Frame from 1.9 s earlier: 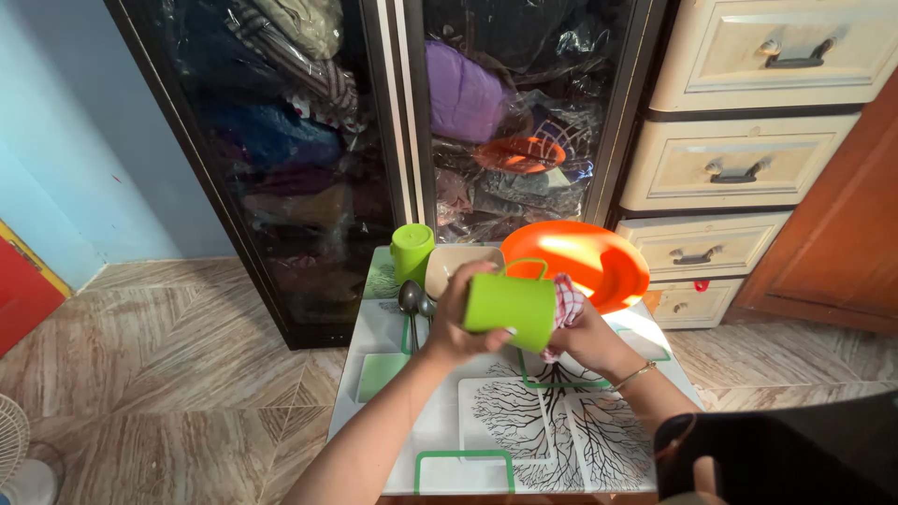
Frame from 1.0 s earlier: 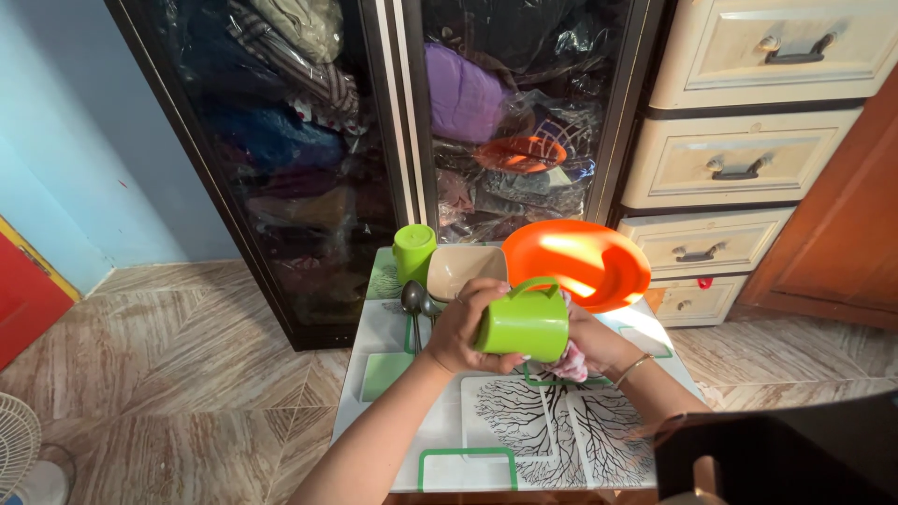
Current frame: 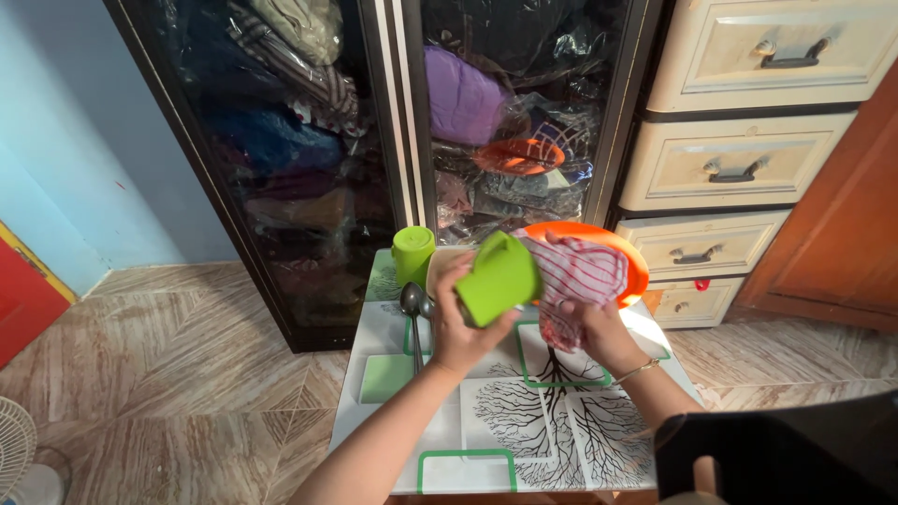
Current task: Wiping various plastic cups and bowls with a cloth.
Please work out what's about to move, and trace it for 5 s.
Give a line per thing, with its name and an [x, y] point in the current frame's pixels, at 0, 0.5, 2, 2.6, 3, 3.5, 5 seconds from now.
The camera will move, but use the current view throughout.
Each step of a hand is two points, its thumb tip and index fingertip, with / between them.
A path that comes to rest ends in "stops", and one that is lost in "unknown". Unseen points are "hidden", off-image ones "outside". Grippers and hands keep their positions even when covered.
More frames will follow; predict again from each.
green plastic mug with handle: [497, 282] [526, 310] [527, 314] [488, 283] [508, 303] [501, 295] [501, 301]
red and white checkered cloth: [575, 281] [590, 271] [589, 287] [549, 319] [585, 299] [573, 315] [578, 307]
left hand: [516, 312]/[464, 265] [530, 356]/[497, 255] [544, 362]/[513, 296] [497, 301]/[468, 263] [516, 332]/[492, 286] [510, 328]/[486, 284] [495, 316]/[470, 257]
right hand: [566, 306]/[557, 270] [569, 280]/[564, 260] [569, 297]/[539, 291] [513, 326]/[519, 267] [552, 312]/[541, 291] [538, 325]/[526, 317] [550, 317]/[532, 306]

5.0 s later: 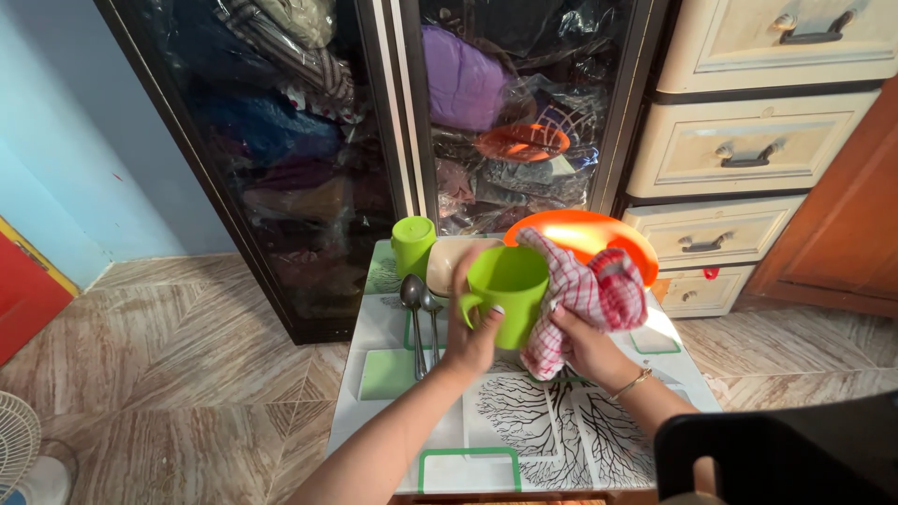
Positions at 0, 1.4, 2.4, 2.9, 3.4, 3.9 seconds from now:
green plastic mug with handle: [507, 293] [483, 278] [523, 273] [516, 277] [496, 268] [471, 254]
red and white checkered cloth: [585, 297] [546, 318] [568, 314] [574, 314] [550, 313] [538, 312]
left hand: [500, 309]/[474, 248] [498, 302]/[440, 256] [533, 315]/[500, 240] [530, 319]/[497, 243] [516, 306]/[471, 245] [490, 282]/[439, 231]
right hand: [557, 308]/[538, 296] [544, 298]/[510, 294] [584, 265]/[541, 264] [585, 263]/[544, 263] [566, 273]/[526, 272] [551, 284]/[512, 284]

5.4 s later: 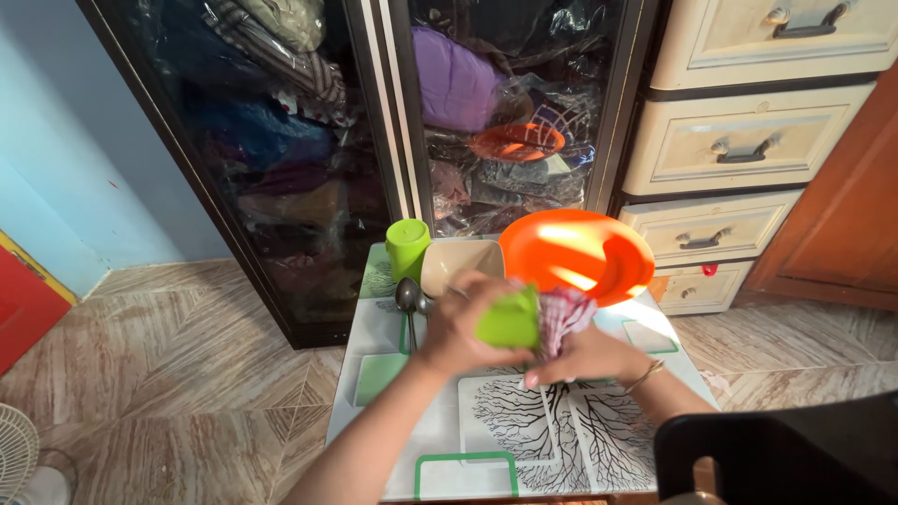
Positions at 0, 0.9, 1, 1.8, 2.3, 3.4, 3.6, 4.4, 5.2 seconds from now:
green plastic mug with handle: [509, 318] [517, 312] [518, 311] [507, 309] [501, 305] [487, 296] [502, 304] [494, 282] [516, 276]
red and white checkered cloth: [563, 317] [571, 319] [555, 357] [563, 337] [564, 310] [553, 315] [563, 312] [546, 272] [566, 266]
left hand: [529, 347]/[511, 281] [517, 314]/[492, 267] [518, 309]/[494, 265] [496, 290]/[487, 263] [497, 301]/[476, 262] [478, 280]/[469, 256] [495, 291]/[477, 260] [489, 279]/[461, 248] [511, 287]/[486, 240]
right hand: [528, 378]/[511, 323] [546, 320]/[525, 327] [574, 274]/[521, 292] [547, 340]/[528, 324] [523, 338]/[520, 316] [526, 346]/[516, 323] [527, 331]/[519, 301] [516, 285]/[503, 278] [534, 278]/[522, 270]

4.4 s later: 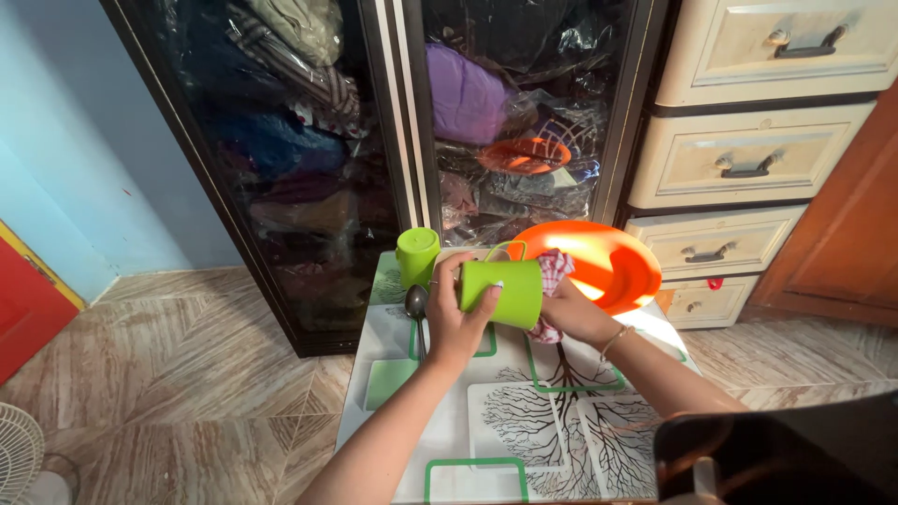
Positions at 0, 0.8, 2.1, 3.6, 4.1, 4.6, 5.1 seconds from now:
green plastic mug with handle: [502, 292] [524, 286] [526, 296] [535, 235] [542, 234] [535, 232] [422, 192]
green plastic cup: [417, 257] [417, 257] [417, 257] [416, 255] [478, 296] [524, 367] [524, 367]
red and white checkered cloth: [553, 283] [572, 278] [575, 318] [590, 271] [593, 272] [584, 271] [587, 251]
left hand: [498, 289]/[471, 258] [519, 297]/[494, 251] [522, 321]/[494, 261] [424, 260]/[404, 215] [472, 312]/[439, 247] [519, 342]/[490, 269] [447, 212]/[370, 170]
right hand: [523, 296]/[510, 289] [541, 289]/[529, 282] [549, 296]/[536, 298] [575, 254]/[566, 246] [579, 253]/[572, 243] [573, 255]/[564, 243] [575, 250]/[572, 234]

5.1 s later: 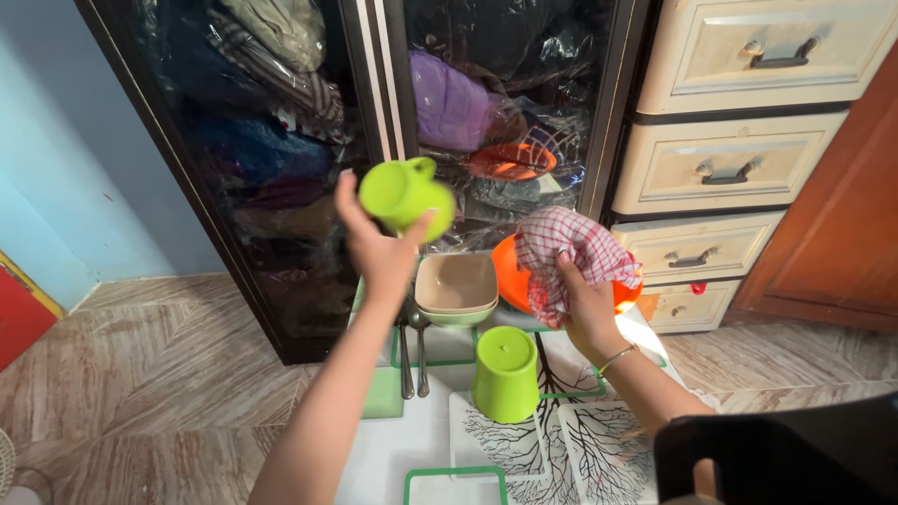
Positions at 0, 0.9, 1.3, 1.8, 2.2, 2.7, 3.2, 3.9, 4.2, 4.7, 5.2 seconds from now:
green plastic mug with handle: [406, 199] [383, 264] stops
green plastic cup: [505, 375] [505, 375] [461, 255] [459, 272] [483, 306] [466, 297] [466, 292] [484, 306] stops
red and white checkered cloth: [572, 258] [572, 260] [568, 246] [528, 273] [544, 312] [527, 308] [520, 290] [542, 301] [543, 317] [551, 331] [545, 302]
left hand: [432, 219]/[354, 177] [516, 383]/[528, 321] [446, 252]/[431, 232] [452, 269]/[429, 247] [474, 285]/[464, 269] [455, 277]/[449, 264] [455, 279]/[445, 261] [478, 297]/[462, 269] stops
right hand: [561, 257]/[558, 241] [555, 263]/[556, 245] [536, 265]/[536, 260] [519, 288]/[504, 286] [502, 347]/[494, 312] [517, 293]/[503, 295] [501, 295]/[486, 301] [495, 366]/[488, 314] [505, 353]/[493, 306] [550, 288]/[515, 286] [490, 362]/[488, 299]

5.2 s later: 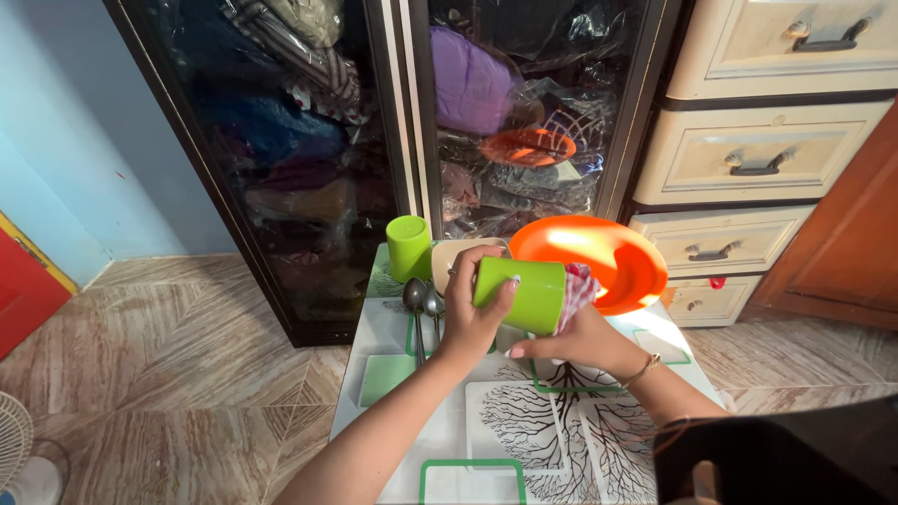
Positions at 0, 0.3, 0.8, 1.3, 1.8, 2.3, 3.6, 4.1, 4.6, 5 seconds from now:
green plastic cup: [521, 293] [524, 294] [523, 300] [522, 303] [508, 283] [538, 294] [504, 275] [527, 293] [506, 272] [517, 281]
red and white checkered cloth: [578, 292] [579, 300] [567, 330] [576, 309] [579, 292] [600, 278] [567, 300] [597, 283] [575, 302] [602, 284]
left hand: [514, 283]/[499, 254] [520, 288]/[504, 262] [519, 292]/[499, 262] [522, 300]/[499, 261] [506, 286]/[479, 247] [504, 322]/[521, 245] [529, 308]/[492, 240] [537, 323]/[512, 271] [527, 318]/[503, 251] [535, 330]/[514, 267]
right hand: [519, 351]/[518, 287] [533, 332]/[527, 290] [557, 310]/[530, 287] [521, 372]/[521, 315] [544, 326]/[536, 295] [566, 317]/[555, 270] [524, 339]/[538, 280] [572, 288]/[548, 275] [524, 325]/[551, 259] [556, 304]/[554, 272]

